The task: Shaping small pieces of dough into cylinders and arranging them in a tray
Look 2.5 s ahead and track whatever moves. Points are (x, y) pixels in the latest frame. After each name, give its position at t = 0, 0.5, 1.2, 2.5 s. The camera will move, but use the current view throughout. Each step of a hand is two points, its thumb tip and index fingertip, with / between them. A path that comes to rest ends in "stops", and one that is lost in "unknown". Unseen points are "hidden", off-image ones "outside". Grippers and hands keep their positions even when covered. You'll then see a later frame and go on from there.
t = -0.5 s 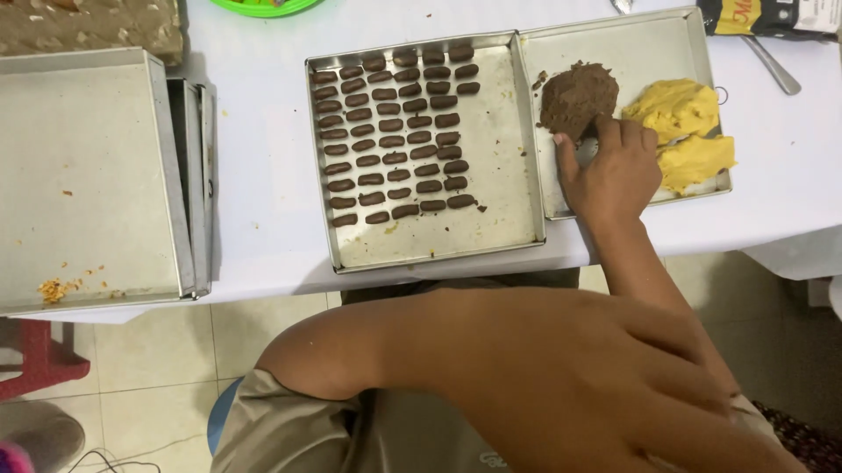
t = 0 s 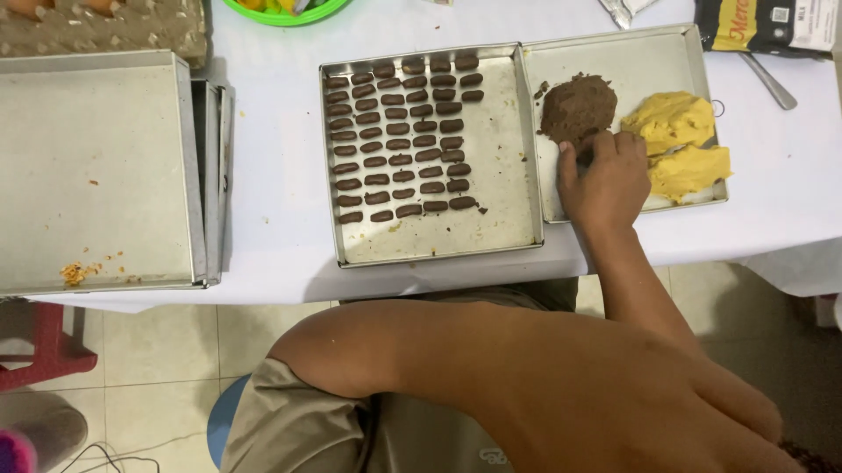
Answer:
left hand: outside/(709, 469) (564, 342)/(577, 365) (434, 187)/(418, 162) (390, 130)/(379, 118)
right hand: (564, 149)/(588, 153) (585, 155)/(582, 146) (589, 156)/(598, 143) (585, 163)/(583, 152)

